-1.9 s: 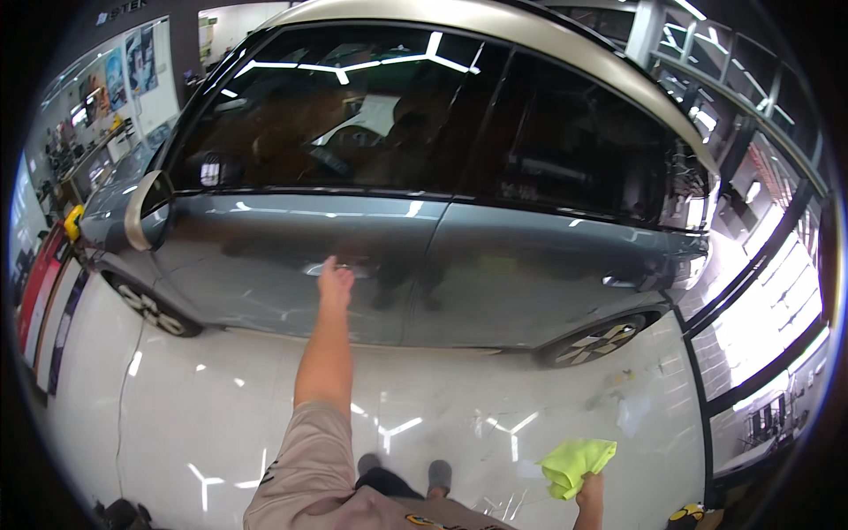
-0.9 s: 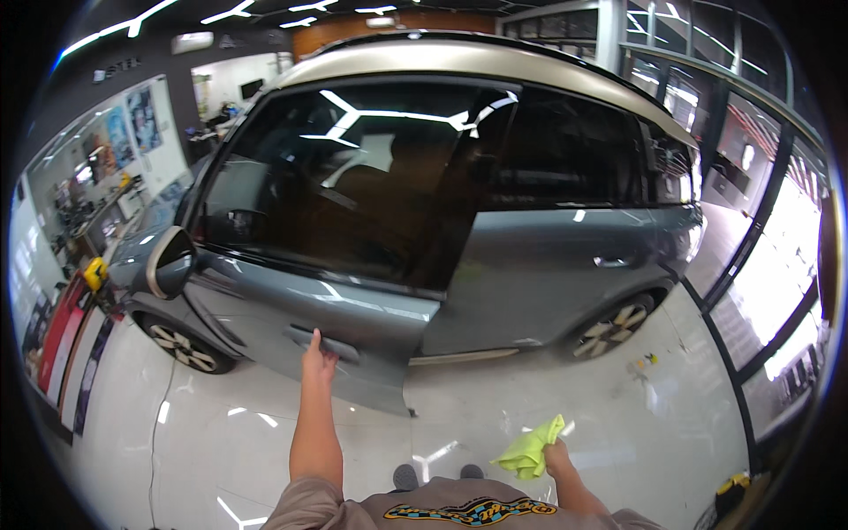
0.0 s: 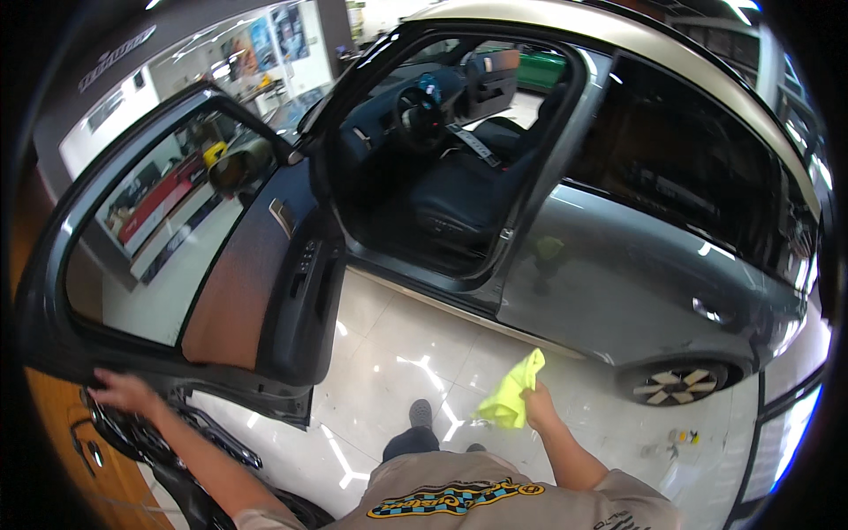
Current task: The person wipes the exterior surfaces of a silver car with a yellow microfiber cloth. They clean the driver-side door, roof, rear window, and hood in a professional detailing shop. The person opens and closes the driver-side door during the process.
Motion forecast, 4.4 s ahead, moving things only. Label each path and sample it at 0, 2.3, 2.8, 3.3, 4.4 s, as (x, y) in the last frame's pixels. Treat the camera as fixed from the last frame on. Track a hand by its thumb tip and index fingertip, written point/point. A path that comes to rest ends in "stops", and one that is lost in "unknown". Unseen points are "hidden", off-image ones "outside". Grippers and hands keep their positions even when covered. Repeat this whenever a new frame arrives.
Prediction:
yellow microfiber cloth: (511, 394) (299, 110) (240, 99) (231, 180) (410, 64)
silver-gray driver's car door: (212, 265) (295, 153) (295, 153) (295, 153) hidden
left hand: (99, 374)/(93, 383) (308, 93)/(304, 85) (242, 102)/(240, 99) (241, 154)/(235, 154) (324, 81)/(323, 87)

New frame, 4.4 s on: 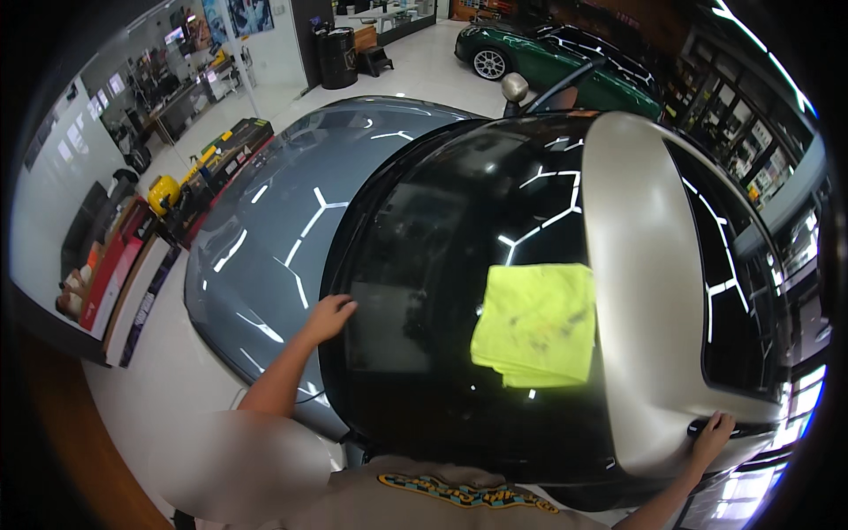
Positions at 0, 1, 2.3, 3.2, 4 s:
yellow microfiber cloth: (537, 325) (607, 220) (431, 208) (359, 297) (407, 272)
black windshield wiper: (344, 258) (366, 221) (340, 223) stops
left hand: (355, 304)/(348, 298) (364, 243)/(357, 244) (341, 239)/(336, 248) (337, 239)/(333, 250) (339, 243)/(335, 256)
right hand: (716, 414)/(719, 413) (572, 206)/(583, 184) (417, 210)/(423, 202) (338, 277)/(342, 263) (383, 261)/(390, 245)

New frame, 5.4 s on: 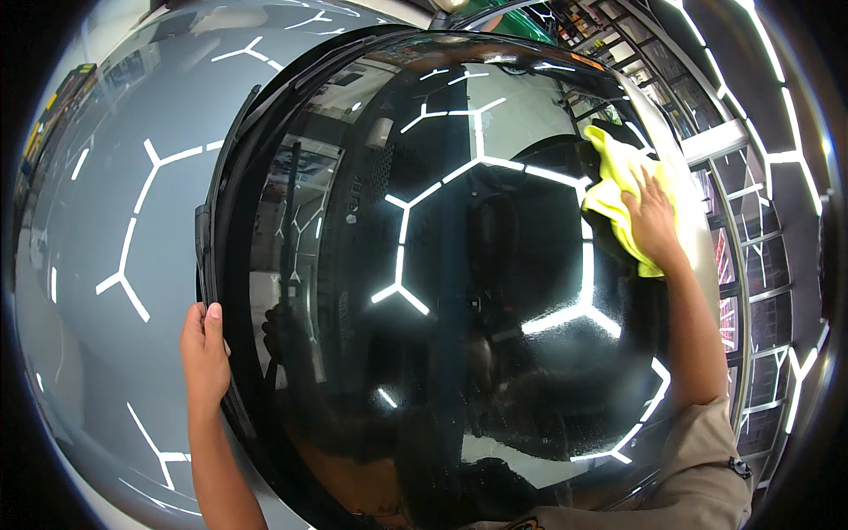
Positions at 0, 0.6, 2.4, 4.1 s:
yellow microfiber cloth: (631, 199) (611, 168) (378, 370) (544, 419)
black windshield wiper: (205, 238) (199, 240) (206, 236) (240, 258)
left hand: (212, 303)/(218, 321) (210, 301)/(217, 317) (205, 293)/(204, 320) (232, 291)/(222, 303)
right hand: (622, 195)/(627, 168) (604, 152)/(620, 140) (376, 379)/(372, 355) (534, 458)/(538, 428)

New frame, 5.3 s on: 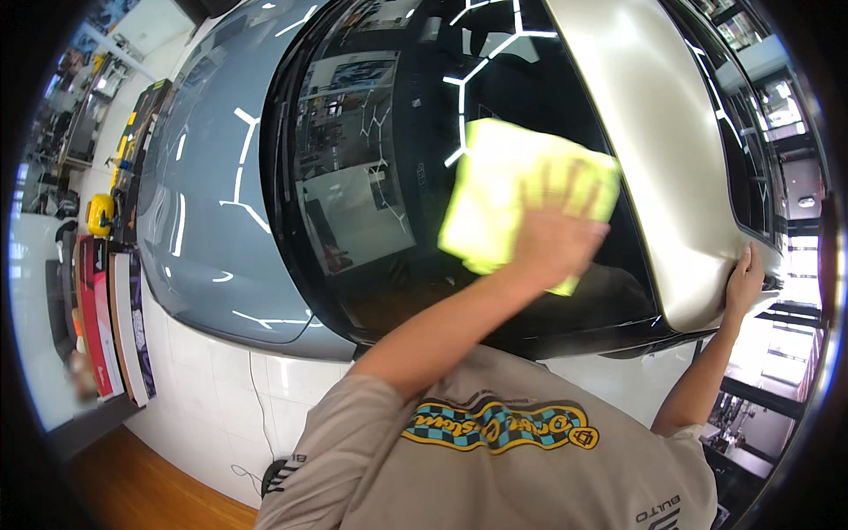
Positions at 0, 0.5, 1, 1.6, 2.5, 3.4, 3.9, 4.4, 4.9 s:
yellow microfiber cloth: (527, 201) (344, 311) (607, 275) (478, 300) (338, 310) (555, 163) (547, 188) (354, 305) (351, 209)
left hand: (581, 234)/(576, 191) (353, 303)/(332, 293) (605, 334)/(627, 314) (522, 335)/(520, 327) (352, 338)/(352, 332) (592, 196)/(605, 165) (592, 245)/(607, 196) (349, 283)/(329, 281) (380, 186)/(349, 172)
right hand: (750, 250)/(754, 244) (749, 252)/(751, 250) (743, 258)/(742, 252) (736, 255)/(735, 252) (750, 260)/(751, 255) (734, 254)/(733, 248) (737, 257)/(736, 250) (743, 260)/(743, 255) (744, 268)/(744, 263)

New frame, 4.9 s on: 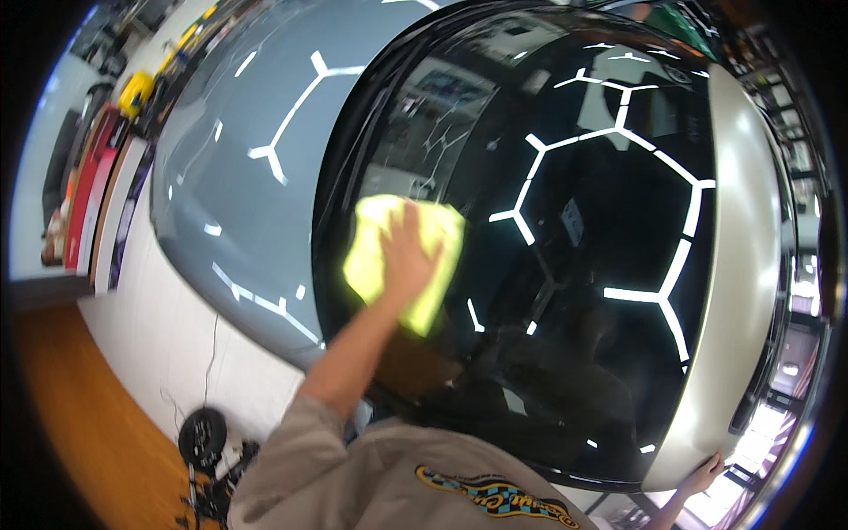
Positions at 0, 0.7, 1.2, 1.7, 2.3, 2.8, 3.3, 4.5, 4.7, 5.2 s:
yellow microfiber cloth: (403, 258) (435, 78) (592, 404) (591, 58) (526, 131) (483, 116) (562, 120) (337, 321) (389, 349) (531, 417)
left hand: (447, 250)/(419, 213) (474, 56)/(453, 49) (578, 458)/(643, 443) (629, 65)/(615, 45) (569, 146)/(546, 104) (553, 111)/(528, 81) (613, 133)/(600, 99) (350, 291)/(326, 278) (428, 353)/(396, 319) (518, 459)/(549, 458)
right hand: (718, 457)/(721, 451) (703, 478)/(710, 473) (708, 467)/(714, 463) (703, 478)/(710, 472) (709, 468)/(713, 463) (715, 459)/(720, 453) (714, 463)/(719, 457) (723, 449)/(727, 445) (724, 450)/(730, 444) (719, 456)/(724, 451)

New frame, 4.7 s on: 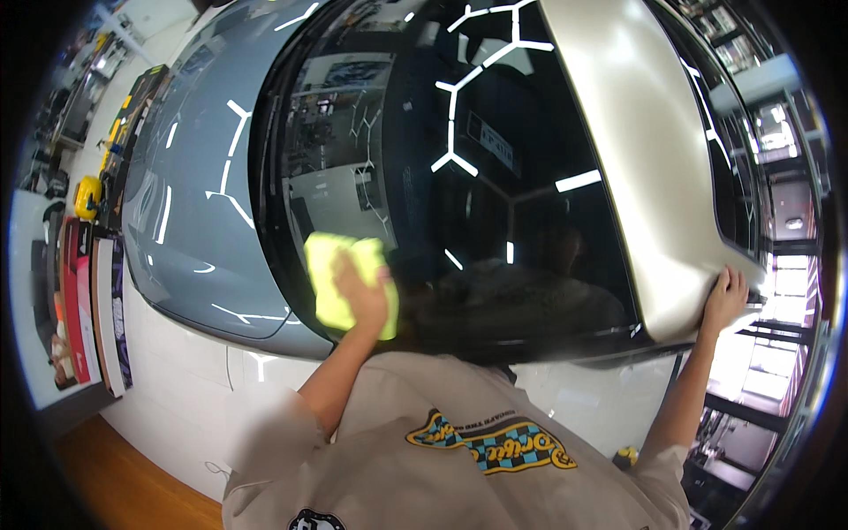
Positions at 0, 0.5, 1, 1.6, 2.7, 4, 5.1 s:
yellow microfiber cloth: (351, 284) (478, 282) (575, 273) (325, 297) (407, 291) (592, 287) outside
black windshield wiper: (270, 139) (270, 139) (270, 139) (270, 139) (270, 139) (270, 139) (295, 100)
left hand: (384, 276)/(347, 256) (494, 335)/(520, 320) (600, 322)/(630, 294) (322, 274)/(306, 283) (427, 340)/(430, 293) (623, 333)/(643, 275) (296, 154)/(290, 156)
right hand: (726, 273)/(731, 267) (720, 277)/(726, 273) (716, 279)/(722, 273) (734, 273)/(738, 270) (729, 278)/(734, 273) (680, 305)/(706, 283) outside

